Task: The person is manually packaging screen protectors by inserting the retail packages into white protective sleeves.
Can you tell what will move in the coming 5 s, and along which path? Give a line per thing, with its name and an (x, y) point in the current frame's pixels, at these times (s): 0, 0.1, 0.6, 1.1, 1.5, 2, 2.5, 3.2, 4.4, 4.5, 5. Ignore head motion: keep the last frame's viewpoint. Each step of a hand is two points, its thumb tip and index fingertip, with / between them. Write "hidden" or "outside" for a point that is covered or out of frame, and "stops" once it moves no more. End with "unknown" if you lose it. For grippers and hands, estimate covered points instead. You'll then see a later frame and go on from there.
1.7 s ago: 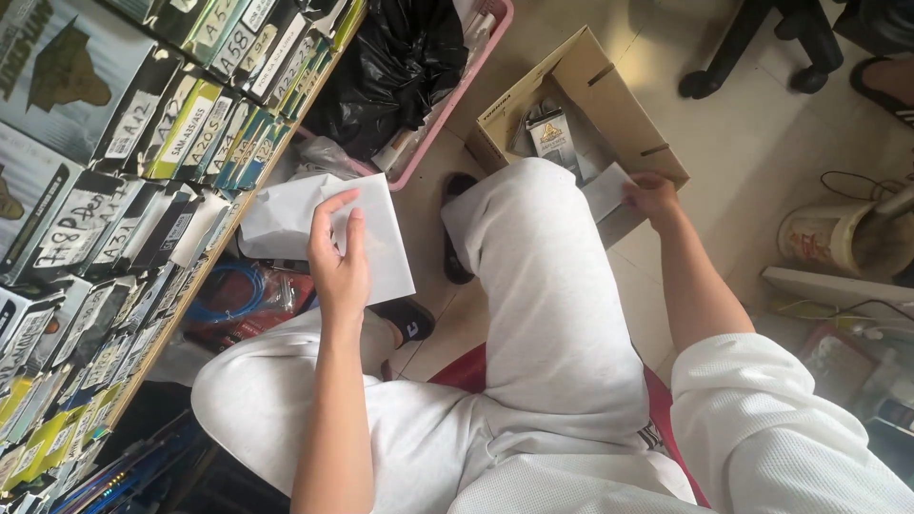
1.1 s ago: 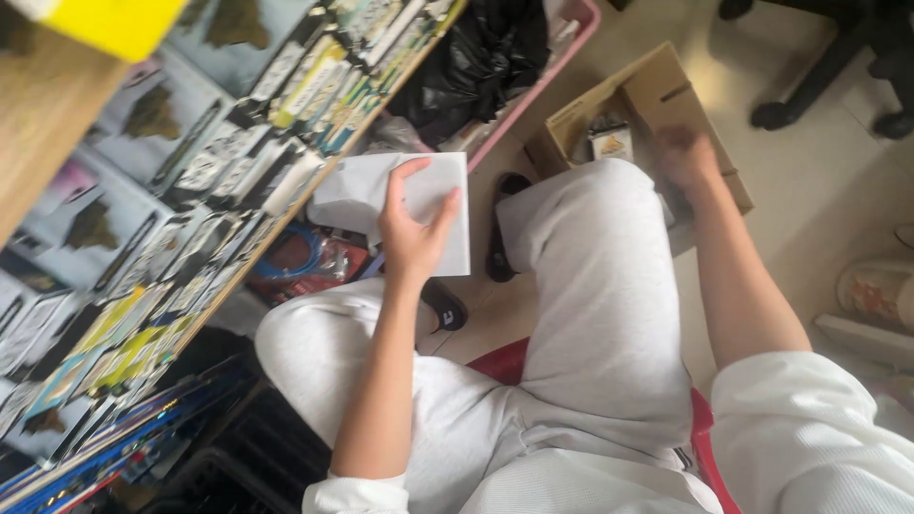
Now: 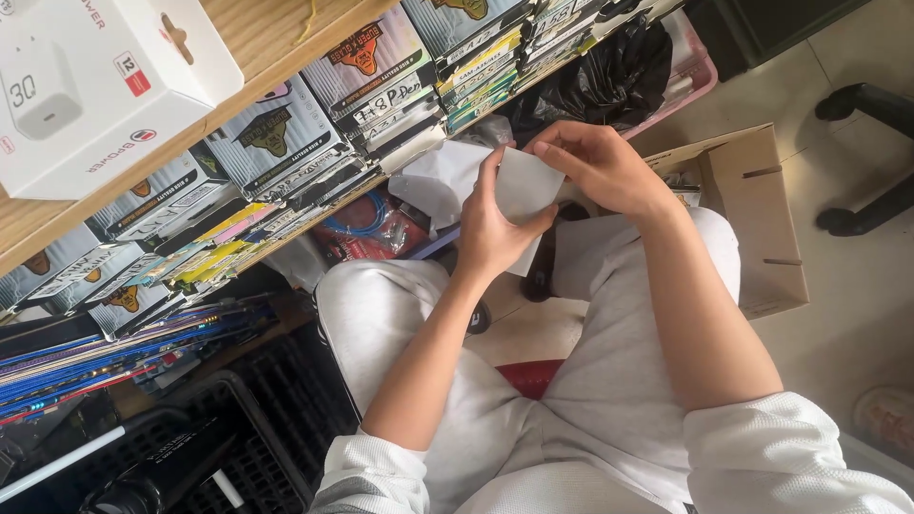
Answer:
white protective sleeve: (526, 200) (526, 201) (529, 202) (538, 209) (537, 209) (537, 215) (537, 222) (534, 224) (528, 222) stops
black screen protector with gold logo: hidden hidden hidden (551, 141) (565, 120) (594, 110) (571, 128) (570, 129) (561, 128) (562, 130) (553, 124)
left hand: (556, 209)/(511, 142) (556, 210)/(513, 145) (563, 209)/(523, 135) (562, 195)/(540, 172) (532, 181)/(538, 187) (529, 180)/(525, 208) (530, 182)/(519, 210) (528, 179)/(533, 193) (521, 175)/(530, 178) (520, 178)/(529, 180) (516, 169)/(528, 177)
right hand: (537, 155)/(530, 165) (535, 149)/(526, 160) (540, 149)/(537, 171) (560, 133)/(552, 143) (569, 111)/(572, 131) (630, 73)/(616, 87) (581, 109)/(592, 48) (587, 113)/(588, 47) (566, 142)/(545, 97) (580, 126)/(580, 58) (560, 209)/(518, 179)

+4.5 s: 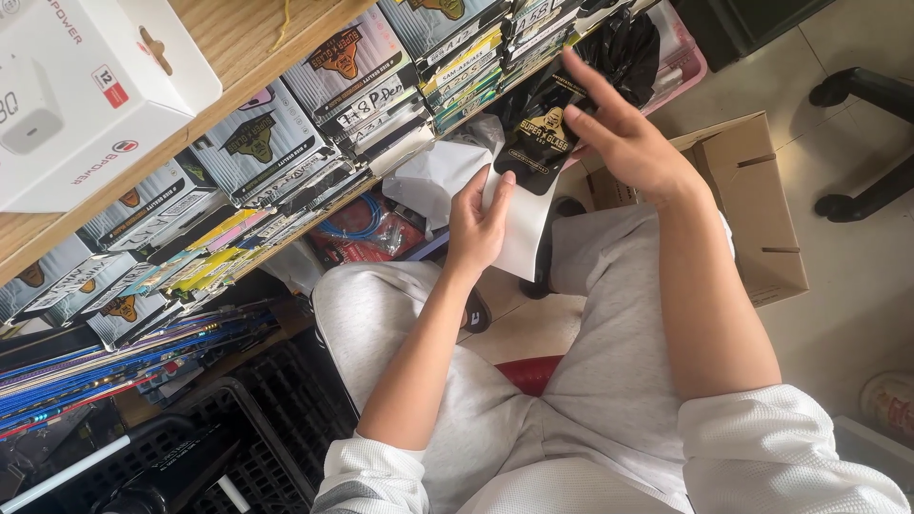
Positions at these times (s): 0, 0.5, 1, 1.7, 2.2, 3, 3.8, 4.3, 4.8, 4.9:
left hand: (507, 175)/(518, 177) (502, 166)/(515, 174) (512, 176)/(502, 202) (503, 173)/(517, 171) (507, 174)/(518, 176) (504, 172)/(513, 181) (511, 173)/(523, 183) (514, 186)/(523, 194) (519, 182)/(515, 202) (519, 182)/(503, 209)
right hand: (561, 121)/(559, 54) (545, 204)/(504, 176) (575, 119)/(570, 58) (549, 198)/(507, 182) (576, 126)/(576, 60) (567, 150)/(535, 144) (537, 193)/(505, 168) (574, 125)/(564, 69) (575, 129)/(552, 84) (587, 111)/(589, 50)

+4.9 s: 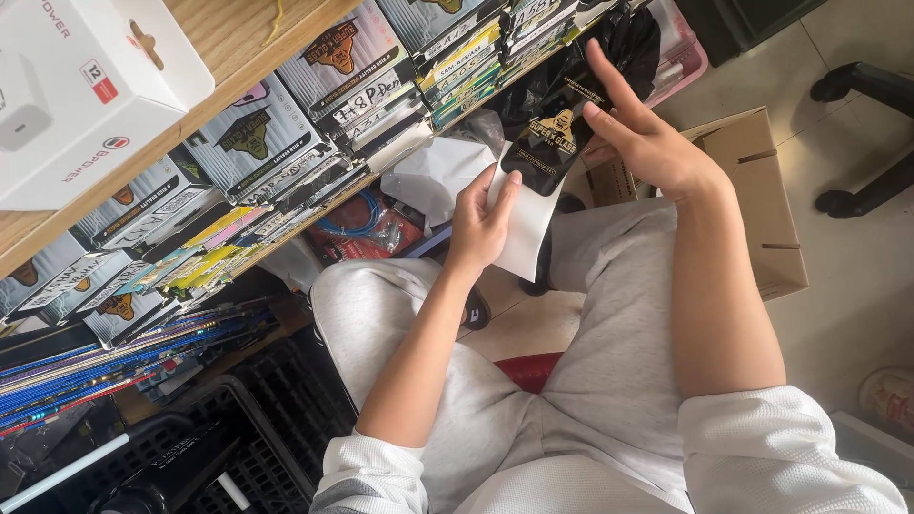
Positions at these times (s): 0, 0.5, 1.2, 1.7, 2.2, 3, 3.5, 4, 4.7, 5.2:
white protective sleeve: (524, 218) (519, 217) (516, 217) (524, 219) (525, 220) (523, 218) (519, 217) (525, 214) (525, 195) (524, 194)
black screen protector with gold logo: (557, 127) (549, 123) (545, 116) (557, 131) (557, 132) (556, 130) (548, 124) (554, 114) (591, 72) (579, 83)
left hand: (518, 177)/(502, 205) (511, 171)/(520, 180) (504, 176)/(515, 186) (513, 183)/(520, 193) (519, 178)/(501, 208) (513, 182)/(520, 191) (506, 177)/(517, 181) (518, 174)/(521, 190) (518, 177)/(525, 176) (514, 173)/(519, 187)
right hand: (587, 106)/(589, 43) (566, 153)/(541, 96) (560, 207)/(519, 189) (564, 160)/(540, 89) (574, 127)/(559, 68) (583, 119)/(585, 42) (560, 174)/(524, 151) (575, 123)/(582, 135) (598, 99)/(595, 89) (592, 104)/(583, 87)

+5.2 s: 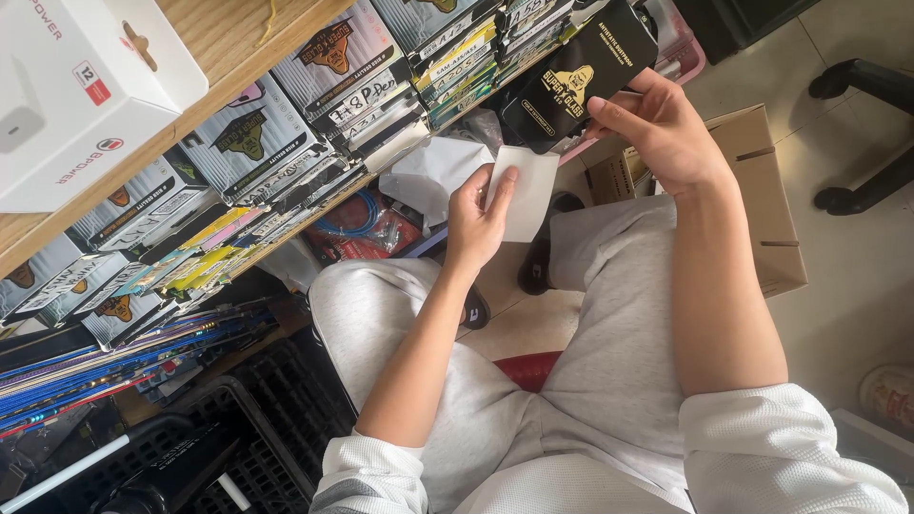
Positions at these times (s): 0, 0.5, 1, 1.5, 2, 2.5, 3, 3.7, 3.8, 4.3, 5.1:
white paper sleeve packet: hidden hidden hidden hidden (723, 255) (676, 263) (672, 271) (671, 271) (669, 271) (728, 210) (577, 279)
white protective sleeve: (523, 193) (526, 201) (530, 206) (531, 209) (554, 210) (598, 217) (605, 216) (605, 213) (611, 210) (611, 218) hidden
black screen protector with gold logo: (577, 81) (556, 114) (557, 128) hidden hidden hidden hidden hidden hidden hidden hidden
left hand: (512, 172)/(518, 186) (514, 172)/(518, 192) (522, 176)/(523, 199) (524, 167)/(533, 178) (560, 170)/(560, 179) (610, 185)/(605, 189) (615, 185)/(613, 189) (615, 186)/(614, 181) (622, 181)/(621, 176) (621, 184)/(607, 184) (598, 201)/(615, 269)
right hand: (590, 102)/(581, 85) (572, 136)/(618, 137) (580, 122)/(566, 73) (560, 171)/(529, 154) (748, 147)/(742, 141) (700, 273)/(690, 252) (692, 275)/(676, 256) (693, 271)/(680, 255) (691, 271)/(677, 254) (730, 229)/(737, 216) (609, 278)/(596, 254)

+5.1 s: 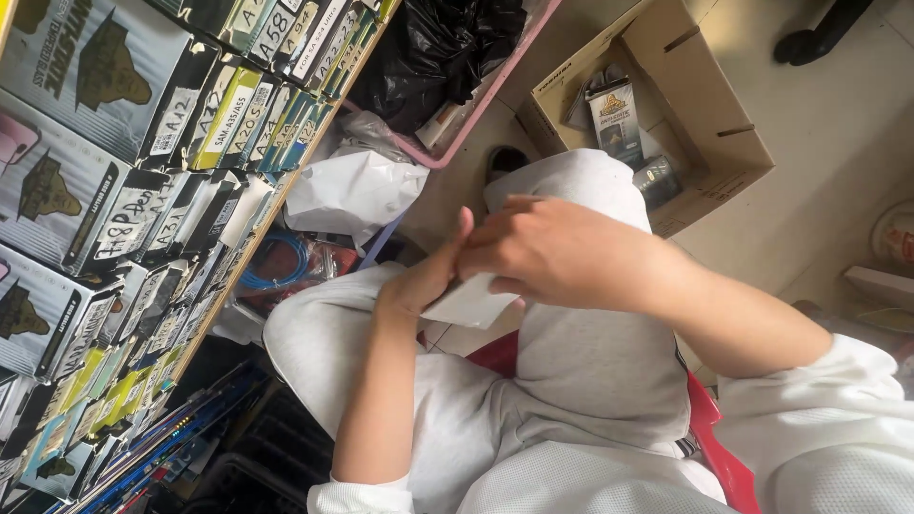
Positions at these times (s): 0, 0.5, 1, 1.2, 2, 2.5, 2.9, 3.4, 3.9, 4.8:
white paper sleeve packet: (471, 300) (469, 237) (458, 220) (463, 218) (358, 275) (250, 329) (255, 302) (261, 297) (322, 251) hidden
silver and black screen protector box: (615, 121) (615, 121) (617, 116) (611, 115) (442, 129) (434, 211) (436, 222) (429, 226) (423, 204) (400, 192)
left hand: (468, 207)/(523, 261) (458, 189)/(494, 157) (427, 160)/(463, 153) (432, 152)/(471, 153) (327, 245)/(347, 185) (250, 312)/(230, 234) (251, 274)/(234, 212) (267, 261)/(242, 216) (329, 268)/(358, 193) (350, 224)/(329, 170)
right hand: (494, 297)/(470, 278) (629, 53)/(637, 48) (596, 149)/(646, 117) (602, 146)/(633, 123) (454, 229)/(428, 116) (462, 266)/(415, 184) (469, 274)/(411, 190) (467, 280)/(405, 200) (453, 253)/(398, 172) (447, 235)/(392, 147)

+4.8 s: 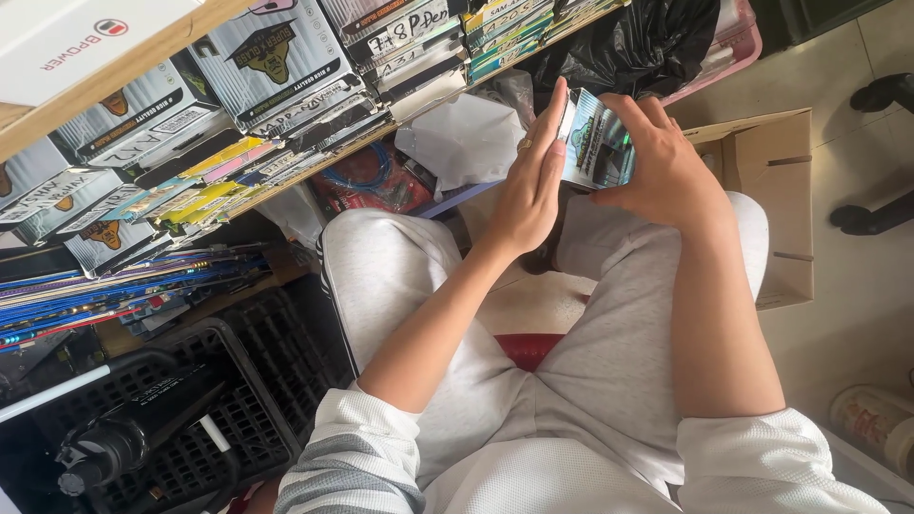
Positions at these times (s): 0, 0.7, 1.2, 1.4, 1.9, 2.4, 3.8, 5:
silver and black screen protector box: (596, 141) (594, 143) (605, 142) (607, 145) (616, 140) (756, 174) hidden hidden
silver box with gorilla logo: (107, 240) (107, 240) (107, 240) (107, 240) (107, 240) (107, 240) hidden (124, 326)
left hand: (559, 142)/(561, 87) (575, 151)/(575, 85) (582, 151)/(574, 95) (585, 155)/(572, 91) (571, 142)/(566, 97) (573, 140)/(569, 97) (579, 142)/(585, 110) (154, 373)/(182, 348)
right hand: (596, 204)/(599, 102) (600, 204)/(598, 104) (611, 201)/(608, 100) (613, 201)/(606, 100) (621, 197)/(618, 98) (753, 219)/(793, 142) (709, 244)/(709, 240) (804, 286)/(805, 273)

